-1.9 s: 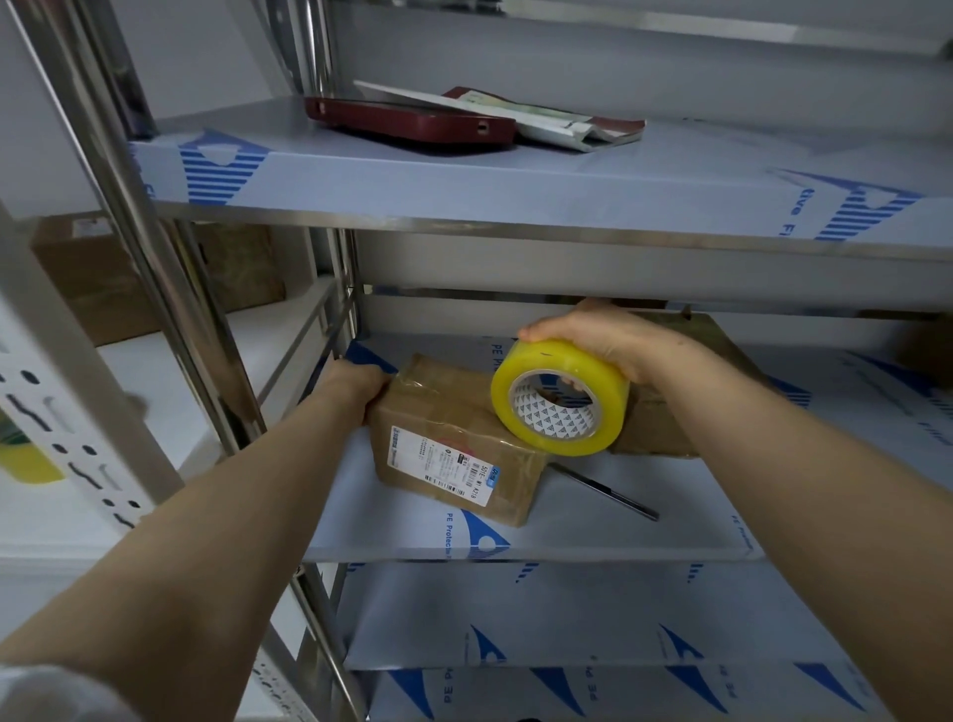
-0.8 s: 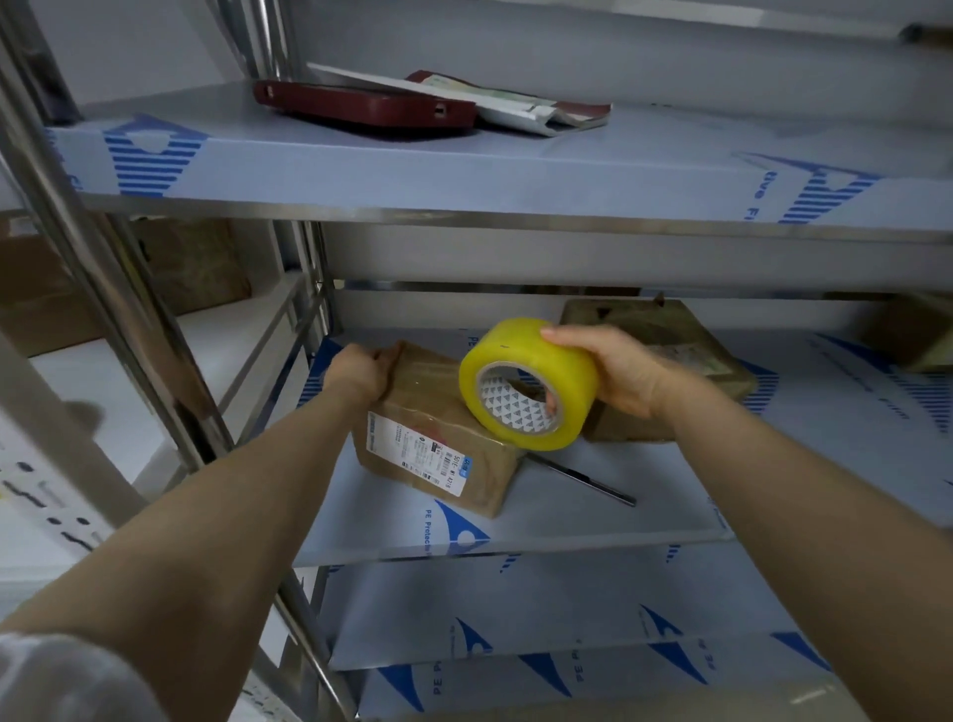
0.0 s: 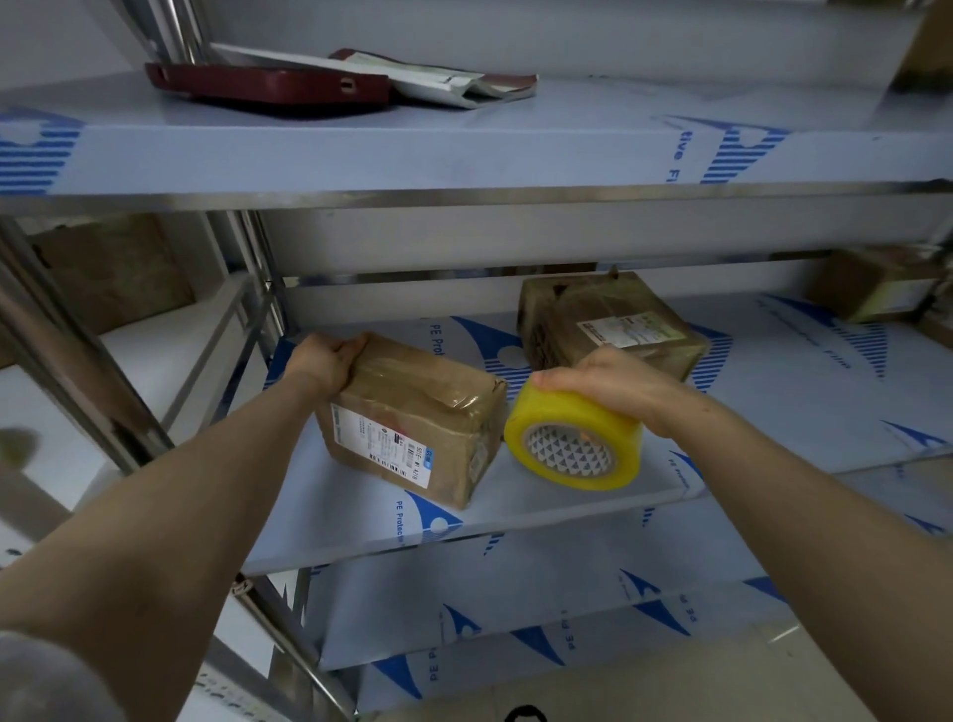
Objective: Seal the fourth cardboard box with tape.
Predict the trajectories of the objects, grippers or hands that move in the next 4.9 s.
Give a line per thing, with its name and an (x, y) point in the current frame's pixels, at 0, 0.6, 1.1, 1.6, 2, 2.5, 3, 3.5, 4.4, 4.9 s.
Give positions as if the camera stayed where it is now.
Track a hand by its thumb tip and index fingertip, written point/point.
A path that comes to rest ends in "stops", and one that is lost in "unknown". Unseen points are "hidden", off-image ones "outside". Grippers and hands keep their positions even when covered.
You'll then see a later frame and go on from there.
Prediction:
small cardboard box with white and blue label: (412, 418) (413, 420) (414, 417) (415, 417) (416, 419) (418, 418) (401, 418) (411, 416) (414, 421) (395, 407)
yellow roll of packing tape: (573, 435) (570, 435) (570, 418) (567, 422) (563, 420) (562, 430) (553, 427) (544, 430) stops
left hand: (367, 331)/(353, 371) (380, 334)/(359, 357) (376, 348)/(360, 359) (374, 333)/(368, 325) (400, 387)/(405, 392) (423, 388)/(414, 365) (467, 401)/(474, 400) (407, 372)/(352, 360) (460, 329)/(433, 366) (526, 354)/(484, 383)
right hand: (526, 371)/(558, 404) (525, 375)/(559, 398) (516, 352)/(542, 382) (513, 364)/(551, 389) (511, 358)/(545, 387) (513, 369)/(549, 396) (502, 370)/(539, 395) (496, 374)/(527, 396) (490, 371)/(533, 393) (497, 361)/(527, 393)

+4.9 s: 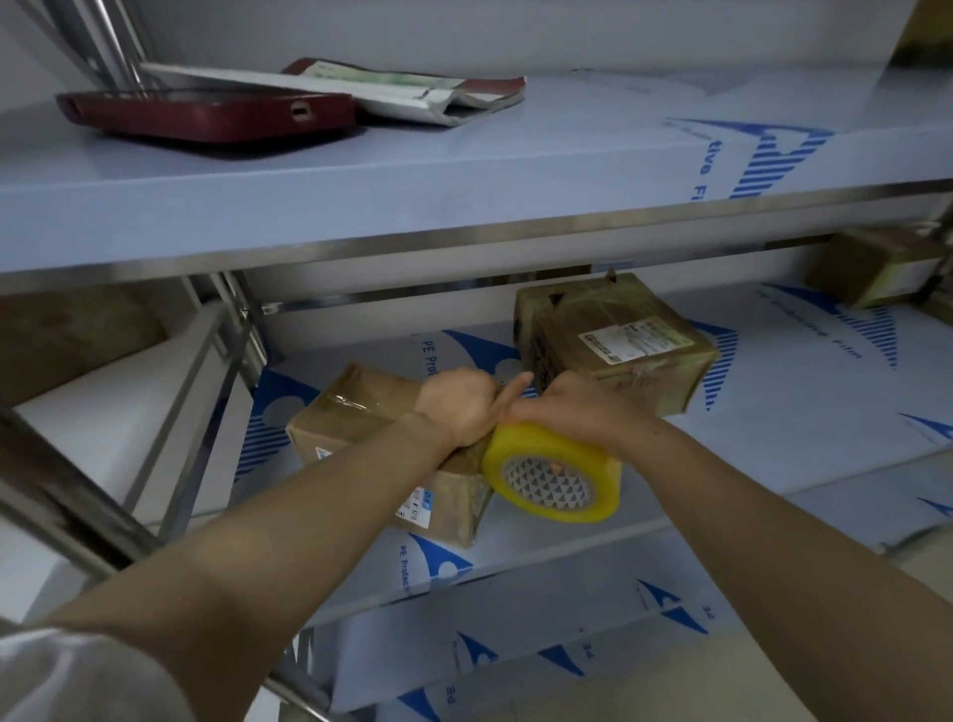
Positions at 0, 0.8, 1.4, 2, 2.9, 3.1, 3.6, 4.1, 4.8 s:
small cardboard box with white and blue label: (390, 447) (399, 459) (401, 458) (374, 434) (400, 450) (380, 460) (422, 439) (450, 447) (458, 454)
yellow roll of packing tape: (551, 472) (544, 466) (542, 465) (533, 473) (528, 472) (527, 475) (571, 367) (448, 328) (457, 334)
left hand: (528, 379)/(484, 412) (404, 356)/(368, 399) (466, 371)/(451, 371) (481, 381)/(489, 333) (402, 343)/(403, 341) (457, 494)/(498, 376) (453, 438)/(484, 412) (409, 342)/(429, 350) (426, 336)/(425, 351)
right hand: (499, 395)/(534, 428) (485, 406)/(520, 422) (485, 406)/(523, 424) (482, 403)/(517, 424) (483, 402)/(509, 427) (485, 406)/(501, 421) (648, 315)/(579, 335) (439, 258)/(422, 308) (433, 250)/(442, 290)

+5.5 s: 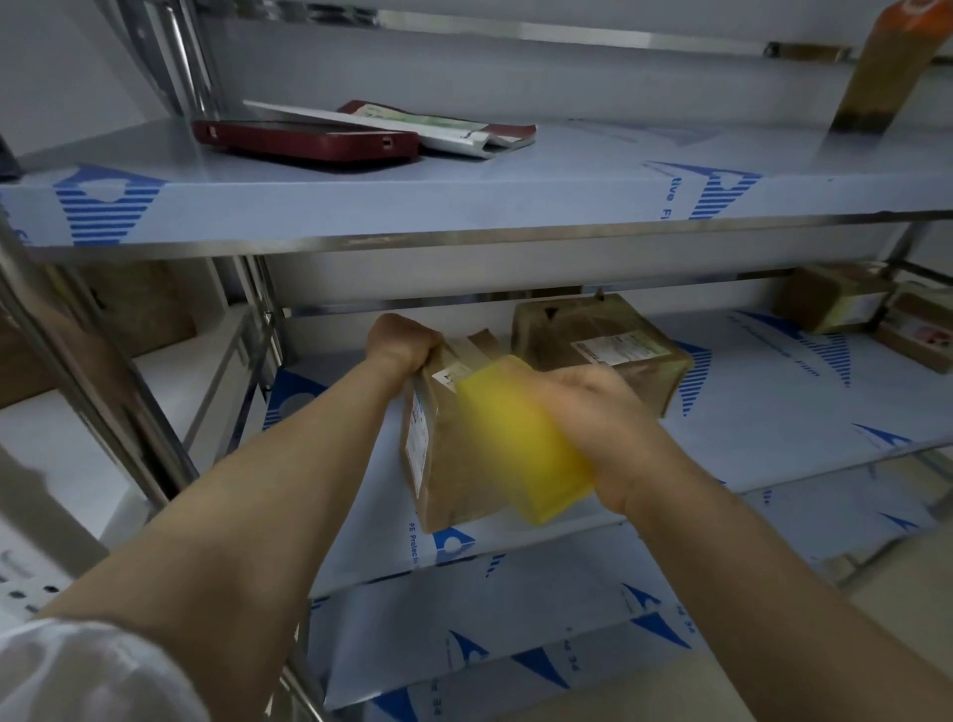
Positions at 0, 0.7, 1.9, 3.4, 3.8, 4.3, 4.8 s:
small cardboard box with white and blue label: (451, 439) (464, 423) (446, 442) (437, 448) (437, 455) (431, 464) (445, 448)
yellow roll of packing tape: (521, 439) (511, 491) (513, 478) (409, 344) (384, 336) (459, 411) (541, 522)
left hand: (440, 338)/(432, 350) (448, 319)/(431, 341) (526, 344)/(477, 313) (384, 375)/(390, 371) (359, 367)/(376, 373) (365, 372)/(377, 382) (369, 372)/(381, 381)
right hand: (495, 364)/(497, 408) (491, 425)/(486, 468) (495, 423)/(500, 465) (401, 300)/(407, 302) (368, 299)/(389, 328) (435, 353)/(450, 380) (509, 451)/(543, 496)

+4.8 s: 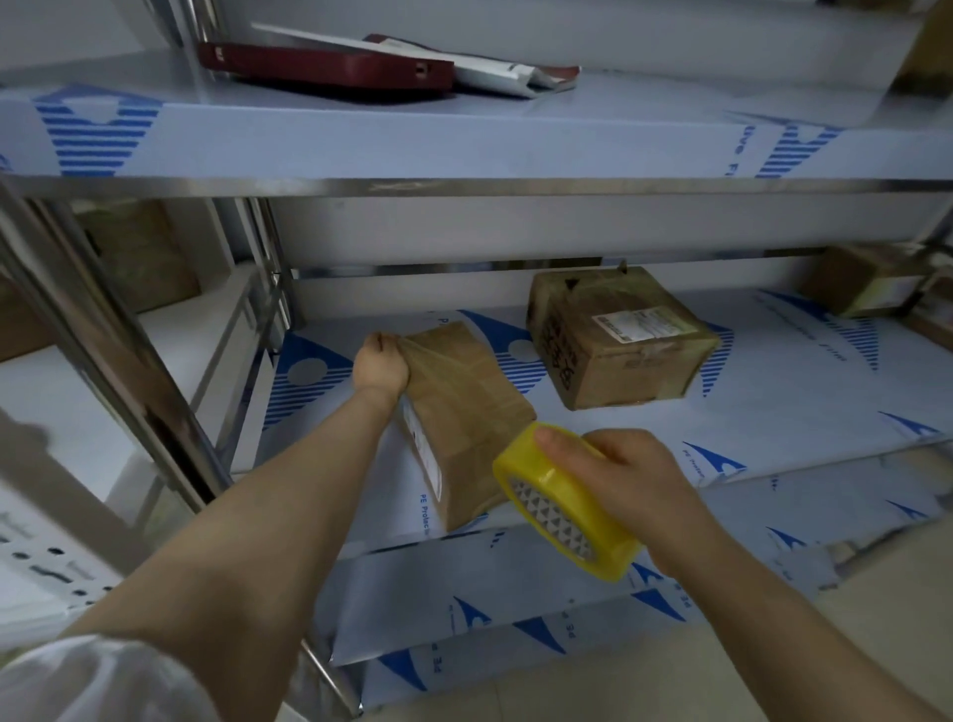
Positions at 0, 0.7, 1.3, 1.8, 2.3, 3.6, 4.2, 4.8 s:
small cardboard box with white and blue label: (459, 420) (472, 427) (469, 428) (449, 410) (455, 421) (478, 412) (479, 402) (461, 409)
yellow roll of packing tape: (566, 502) (530, 524) (533, 521) (530, 517) (531, 513) (611, 395) (475, 281) (529, 349)
left hand: (382, 338)/(394, 349) (488, 331)/(440, 327) (527, 335)/(456, 319) (557, 375)/(499, 337) (435, 300)/(413, 333) (470, 421)/(548, 318) (421, 306)/(441, 313) (416, 312)/(429, 312)
right hand: (535, 427)/(568, 475) (515, 475)/(556, 521) (518, 470)/(565, 513) (517, 461)/(561, 506) (515, 457)/(552, 509) (612, 363)/(581, 345) (462, 201)/(472, 242) (489, 274)/(502, 309)

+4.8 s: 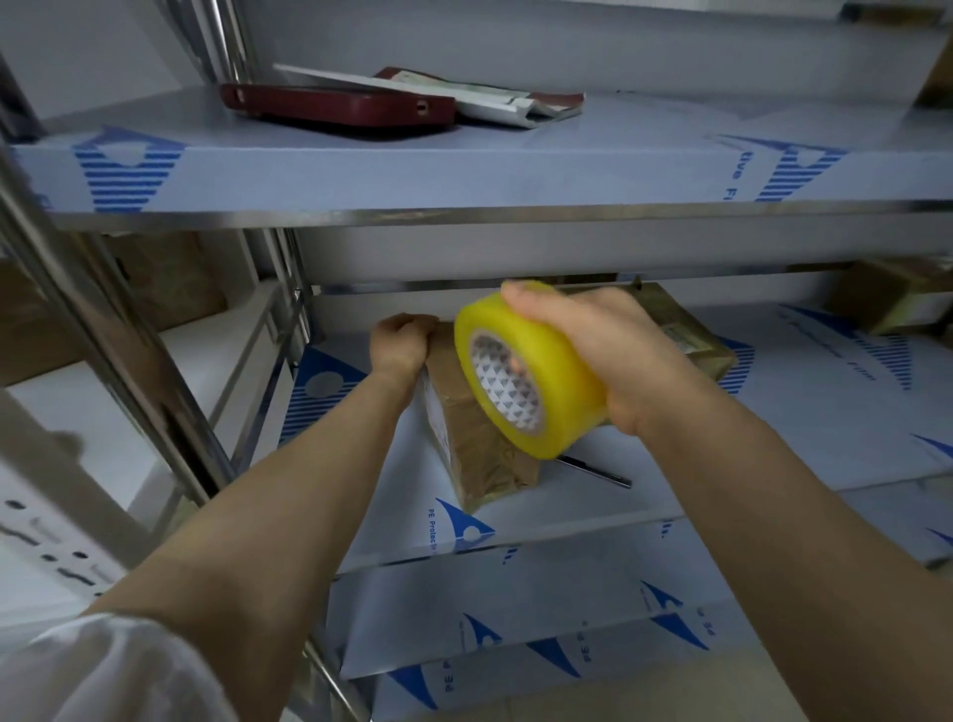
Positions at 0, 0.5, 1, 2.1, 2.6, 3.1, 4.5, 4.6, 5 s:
small cardboard box with white and blue label: (469, 424) (490, 407) (486, 402) (488, 414) (500, 399) (474, 456) (446, 438) stops
yellow roll of packing tape: (529, 369) (560, 486) (531, 496) (539, 487) (549, 486) (496, 366) (547, 496) stops
left hand: (427, 329)/(440, 329) (447, 337)/(459, 314) (434, 334)/(452, 309) (554, 338)/(494, 302) (482, 440)/(507, 334) (423, 373)/(422, 376) (386, 351)/(391, 345) (386, 345)/(396, 347) (433, 346)/(419, 353)
right hand: (489, 296)/(503, 329) (539, 427)/(544, 462) (524, 445)/(519, 478) (528, 436)/(530, 474) (533, 431)/(539, 456) (481, 329)/(482, 332) (528, 425)/(535, 444) (525, 427)/(529, 451) (522, 428)/(527, 455)

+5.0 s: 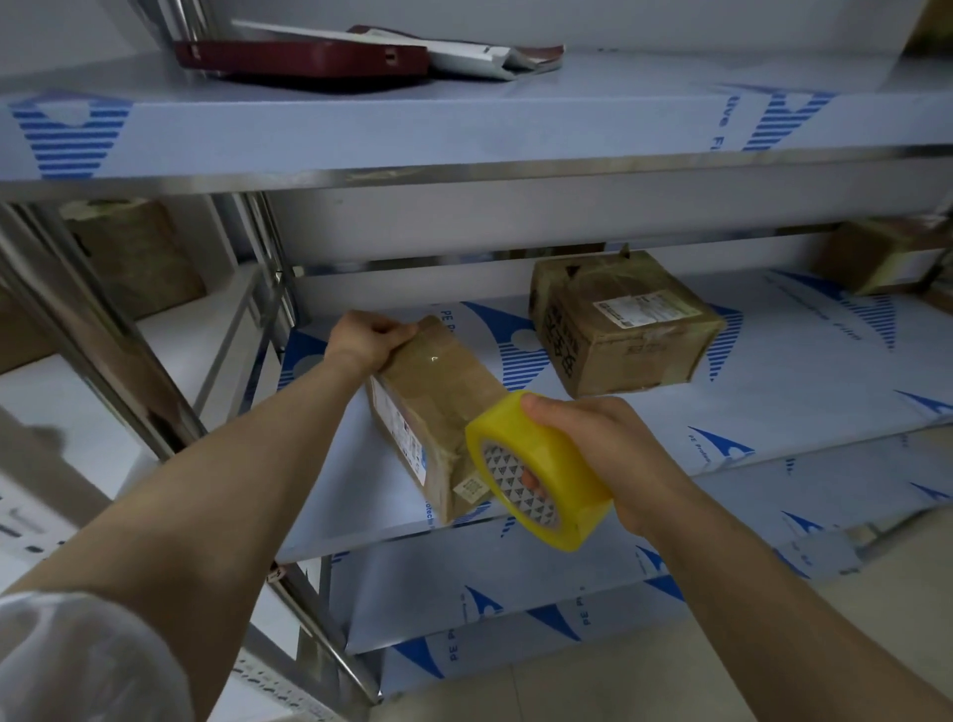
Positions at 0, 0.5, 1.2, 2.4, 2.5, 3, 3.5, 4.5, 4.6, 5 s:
small cardboard box with white and blue label: (436, 414) (441, 413) (444, 420) (461, 418) (458, 419) (449, 406) (434, 422) (413, 398) (416, 393) (428, 412)
yellow roll of packing tape: (538, 470) (545, 462) (555, 455) (578, 519) (577, 516) (568, 515) (553, 484) (528, 485) stops
left hand: (421, 322)/(406, 330) (437, 345)/(406, 319) (495, 334)/(479, 349) (534, 310)/(517, 363) (556, 326)/(529, 382) (538, 331)/(493, 369) (465, 309)/(422, 349) (553, 363)/(499, 392) (544, 345)/(490, 384) (414, 299)/(390, 345)
right hand: (513, 397)/(519, 425) (523, 383)/(555, 404) (513, 370)/(535, 403) (568, 454)/(573, 482) (565, 449)/(568, 481) (550, 442)/(563, 478) (527, 421)/(547, 451) (503, 415)/(527, 447) (498, 418)/(526, 450) (502, 418)/(520, 443)

